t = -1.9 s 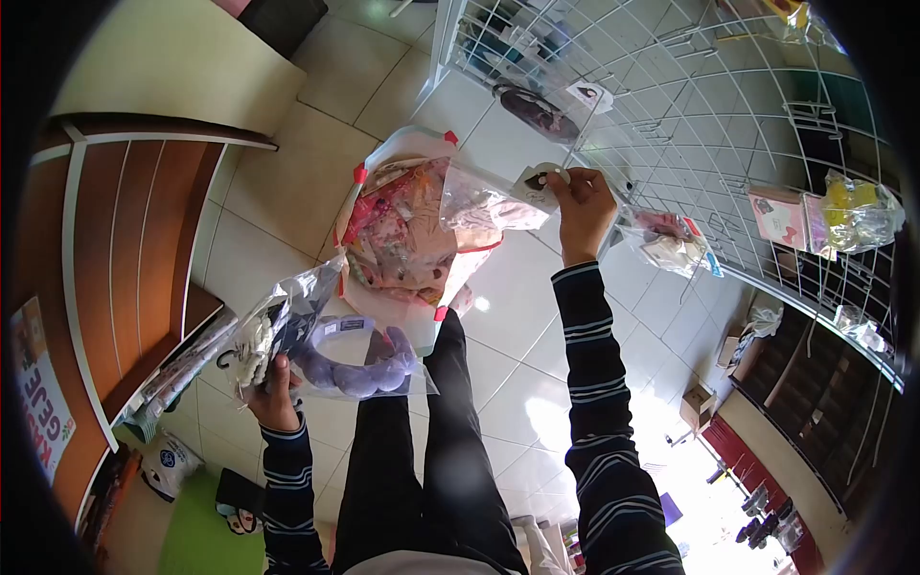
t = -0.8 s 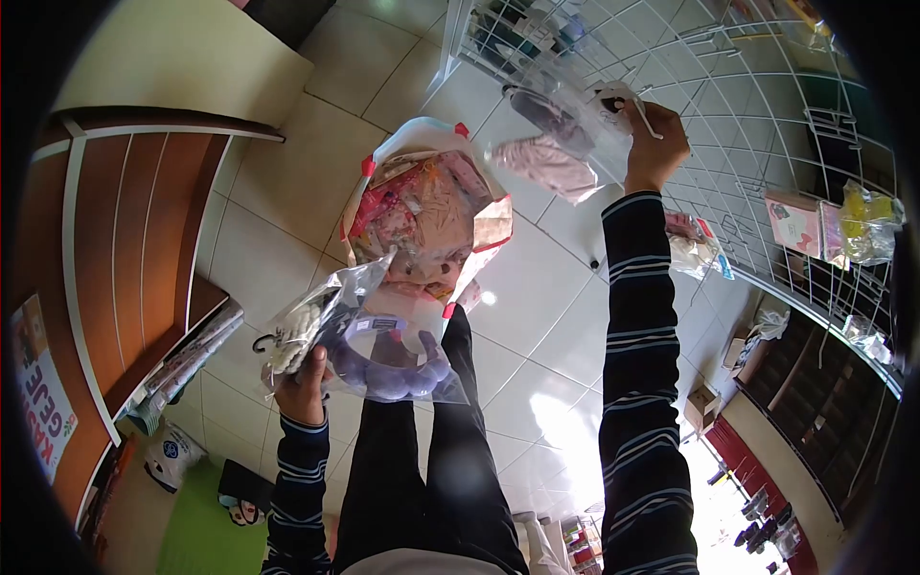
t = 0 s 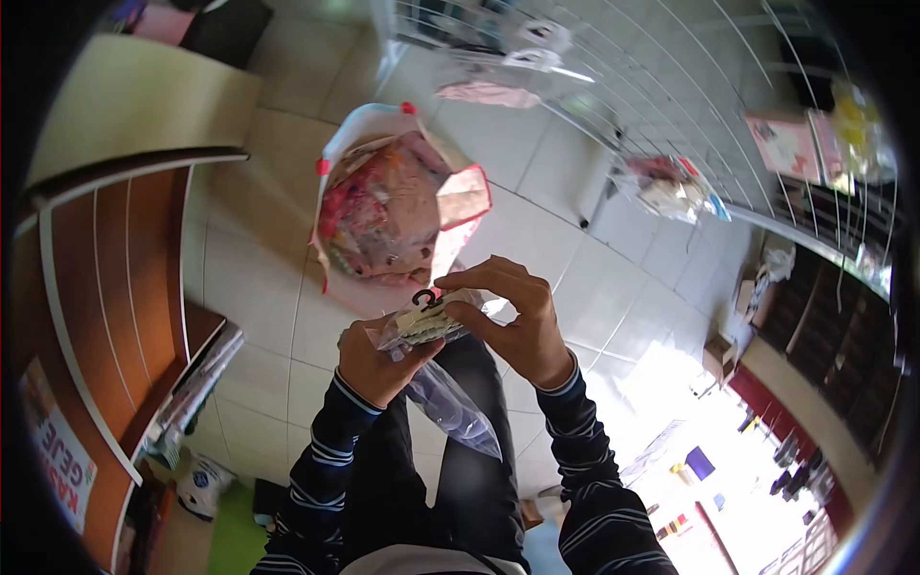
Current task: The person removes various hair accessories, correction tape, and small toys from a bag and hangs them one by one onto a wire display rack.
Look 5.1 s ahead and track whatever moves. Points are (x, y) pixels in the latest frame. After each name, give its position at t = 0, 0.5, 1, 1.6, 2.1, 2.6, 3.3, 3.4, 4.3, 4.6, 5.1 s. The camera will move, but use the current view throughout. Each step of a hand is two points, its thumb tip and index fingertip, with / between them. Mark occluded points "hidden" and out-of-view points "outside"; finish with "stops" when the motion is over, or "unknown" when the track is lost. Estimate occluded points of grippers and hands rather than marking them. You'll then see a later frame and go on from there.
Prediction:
black and cream hair accessory packet: (428, 322) (589, 306) (650, 259) (661, 209) (662, 209) (662, 209) (662, 209) (662, 209) hidden hidden hidden
purple headband in clear packet: (453, 410) (535, 379) (556, 354) (557, 343) (579, 305) (639, 398) (770, 446) (786, 442) (859, 228) (849, 163) hidden
small gray-brown item: hidden hidden hidden hidden (555, 339) (528, 486) (723, 509) (738, 487) hidden hidden hidden
left hand: (439, 346)/(428, 326) (569, 336)/(554, 289) (579, 323)/(573, 291) (575, 306)/(559, 290) (581, 274)/(567, 298) (588, 439)/(590, 419) (756, 497)/(750, 478) (759, 481)/(751, 470) (873, 263)/(866, 258) (868, 201)/(861, 197) unknown
right hand: (451, 312)/(447, 281) (633, 296)/(635, 292) (683, 255)/(682, 251) (696, 216)/(698, 211) (639, 312)/(657, 280) (673, 470)/(687, 419) (748, 507)/(753, 496) (774, 491)/(777, 483) (867, 306)/(881, 290) (877, 243)/(882, 241) unknown

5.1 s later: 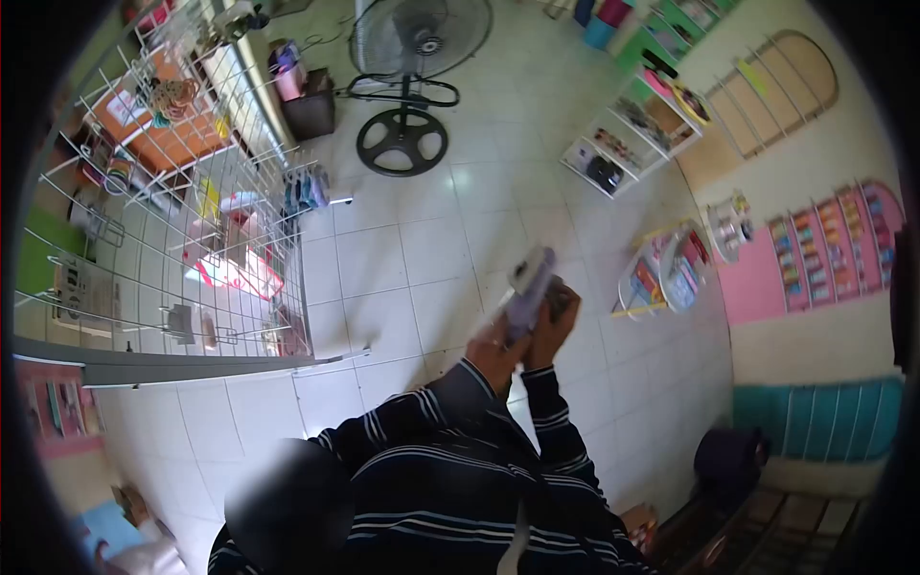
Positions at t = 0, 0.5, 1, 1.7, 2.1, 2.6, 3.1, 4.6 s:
purple headband in clear packet: (528, 295) (454, 186) (379, 167) (330, 180) (324, 183) (329, 185) (329, 185) hidden
small gray-brown item: (558, 298) (478, 170) (384, 137) (344, 165) (337, 169) (382, 158) hidden hidden
left hand: (524, 337)/(516, 306) (482, 196)/(458, 200) (383, 173)/(358, 178) (322, 168)/(323, 173) (317, 172)/(317, 176) (355, 171)/(340, 179) unknown
right hand: (543, 300)/(557, 290) (477, 171)/(473, 165) (363, 136)/(368, 138) (326, 164)/(331, 167) (320, 167)/(325, 170) (363, 157)/(366, 157) (455, 159)/(453, 156) (358, 448)/(368, 441)

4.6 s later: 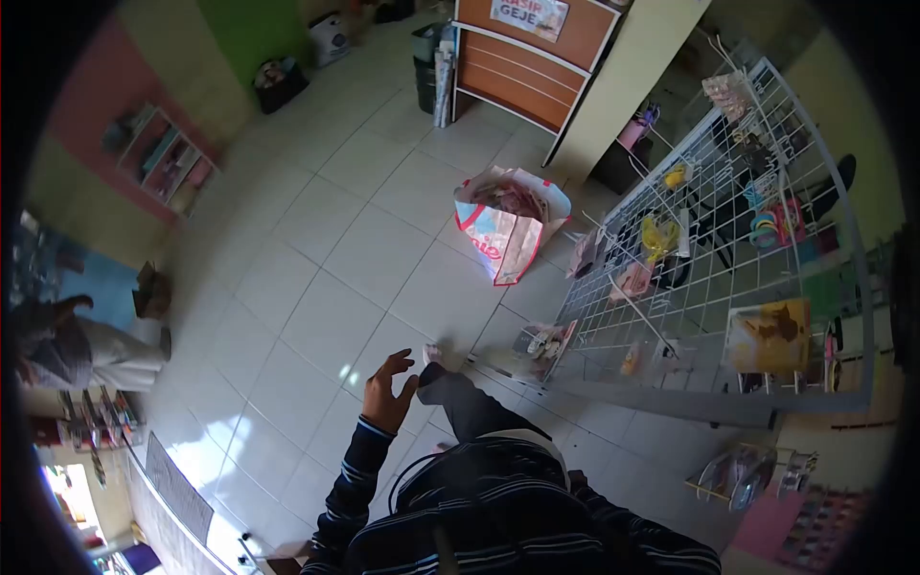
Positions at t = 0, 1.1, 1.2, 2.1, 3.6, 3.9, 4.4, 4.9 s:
small gray-brown item: hidden (438, 177) (438, 176) (434, 162) hidden (495, 112) hidden hidden
pink headband in clear packet: hidden hidden hidden (497, 232) (479, 210) (537, 212) (562, 240) (566, 238)
left hand: (415, 380)/(409, 352) (443, 180)/(453, 180) (438, 176)/(445, 176) (445, 166)/(440, 174) (489, 175)/(501, 174) (502, 122)/(505, 118) (506, 171)/(516, 164) (498, 158)/(494, 157)
right hand: (553, 482)/(557, 479) (466, 166)/(463, 168) (475, 181)/(477, 185) (510, 225)/(509, 229) (498, 200)/(501, 202) (554, 207)/(555, 213) (570, 226)/(571, 230) (576, 229)/(577, 235)

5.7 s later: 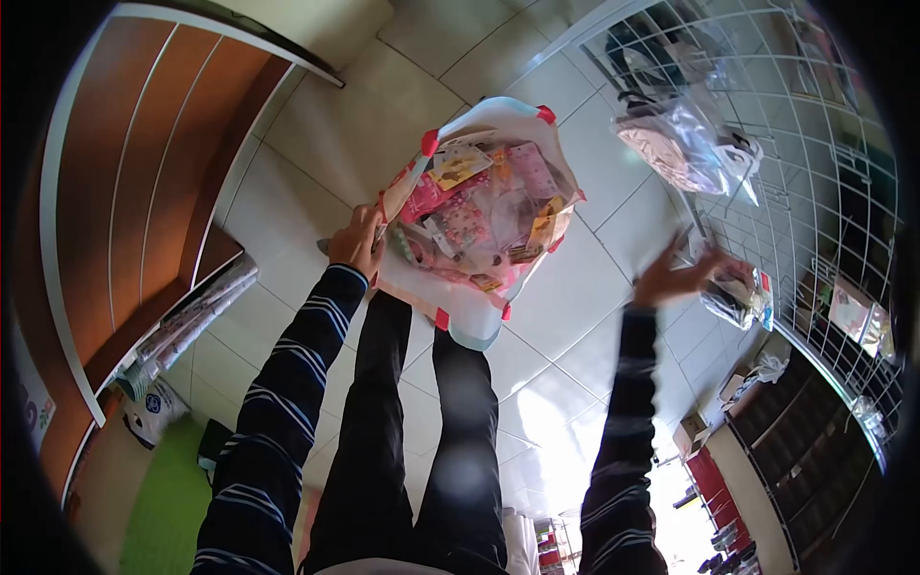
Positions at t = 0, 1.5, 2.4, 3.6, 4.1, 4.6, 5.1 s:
small gray-brown item: (326, 246) (352, 368) (378, 569) hidden hidden hidden hidden
pink shopping bag with red trim: (477, 218) (502, 227) stops
yellow carded packet: (460, 165) (445, 192) outside hidden hidden hidden hidden
red-pink Magic packet: hidden (434, 239) outside hidden hidden hidden hidden
left hand: (381, 237)/(378, 217) (357, 329)/(359, 297) (414, 560)/(425, 462) unknown
right hand: (679, 229)/(706, 231) (461, 211)/(467, 207) outside/(583, 530) unknown

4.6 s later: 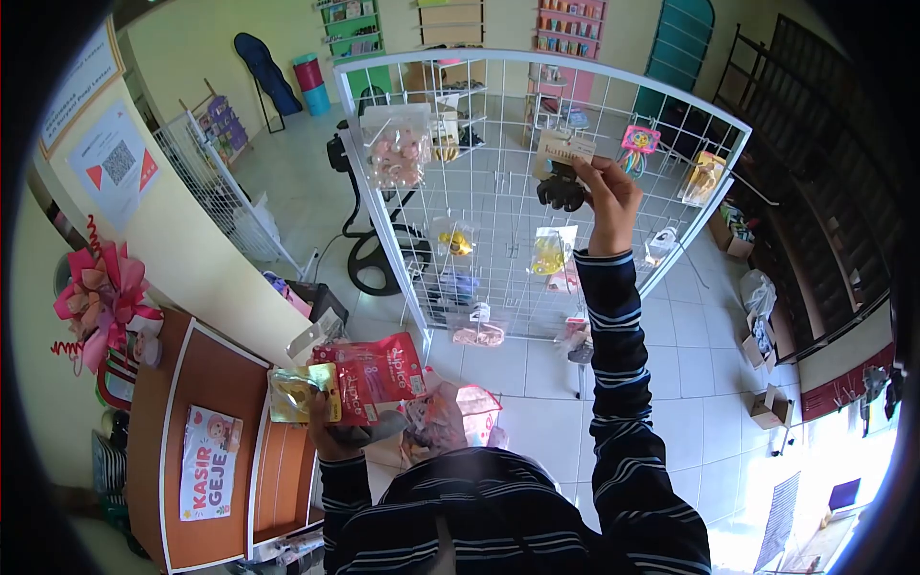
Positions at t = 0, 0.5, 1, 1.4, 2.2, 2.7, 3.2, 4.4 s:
clear packet of pink trinkets: (319, 341) (383, 358) (725, 406) (758, 328) (679, 206) (602, 174) (564, 170) (559, 169)
yellow carded packet: (305, 394) (352, 398) (703, 417) (744, 331) (684, 224) (622, 194) (587, 170) (580, 164)
red-pink Magic packet: (385, 369) (437, 402) (723, 447) (761, 359) (701, 215) (622, 173) (561, 153) (550, 152)
black hair claw on card: (562, 172) (622, 193) (806, 400) (810, 334) (704, 142) (577, 93) (457, 103) (454, 117)
left hand: (316, 398)/(319, 372) (367, 410)/(366, 393) (711, 425)/(702, 409) (753, 337)/(746, 325) (695, 220)/(679, 221) (629, 184)/(619, 188) (582, 159)/(582, 170) (572, 154)/(577, 167)
right hand: (578, 161)/(578, 163) (628, 191)/(628, 192) (809, 391)/(799, 386) (814, 331)/(809, 329) (686, 141)/(686, 146) (534, 103)/(534, 108) (427, 118)/(424, 124) (425, 128)/(417, 152)

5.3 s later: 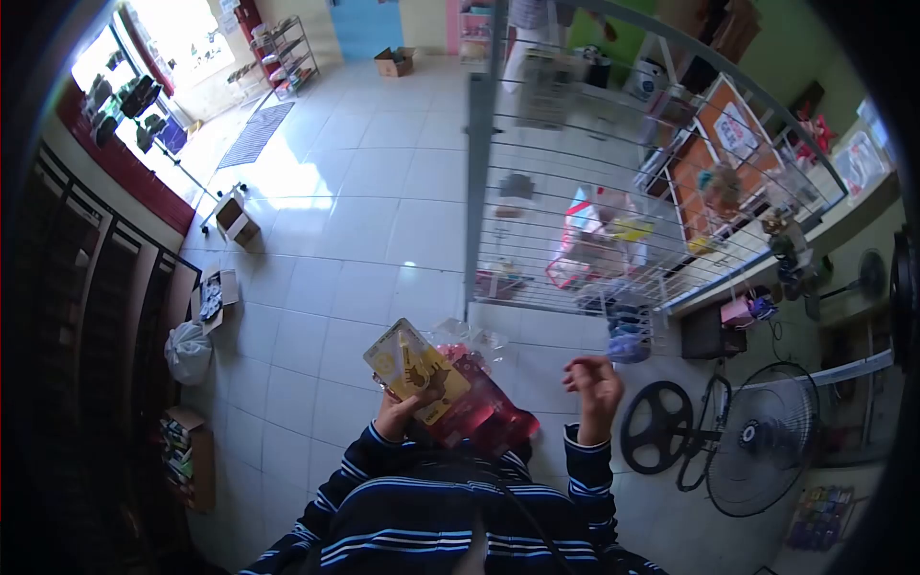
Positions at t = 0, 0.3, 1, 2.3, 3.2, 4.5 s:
small gray-brown item: hidden hidden hidden (597, 90) (638, 113) hidden
clear packet of pink trinkets: (466, 346) (322, 246) (354, 101) (638, 105) (672, 142) (694, 136)
yellow carded packet: (415, 371) (289, 285) (325, 117) (628, 90) (669, 126) (686, 126)
red-pink Magic packet: (492, 417) (364, 301) (364, 74) (718, 83) (728, 115) (743, 128)
red-pink Magic packet: hidden hidden (342, 131) (614, 101) (648, 126) (662, 114)
left hand: (433, 395)/(434, 369) (302, 297)/(306, 283) (330, 119)/(338, 119) (625, 92)/(633, 100) (662, 123)/(667, 135) (675, 118)/(680, 131)
right hand: (575, 369)/(578, 358) (365, 306)/(380, 283) (371, 73)/(376, 66) (742, 77)/(741, 83) (748, 107)/(744, 110) (661, 107)/(659, 119)

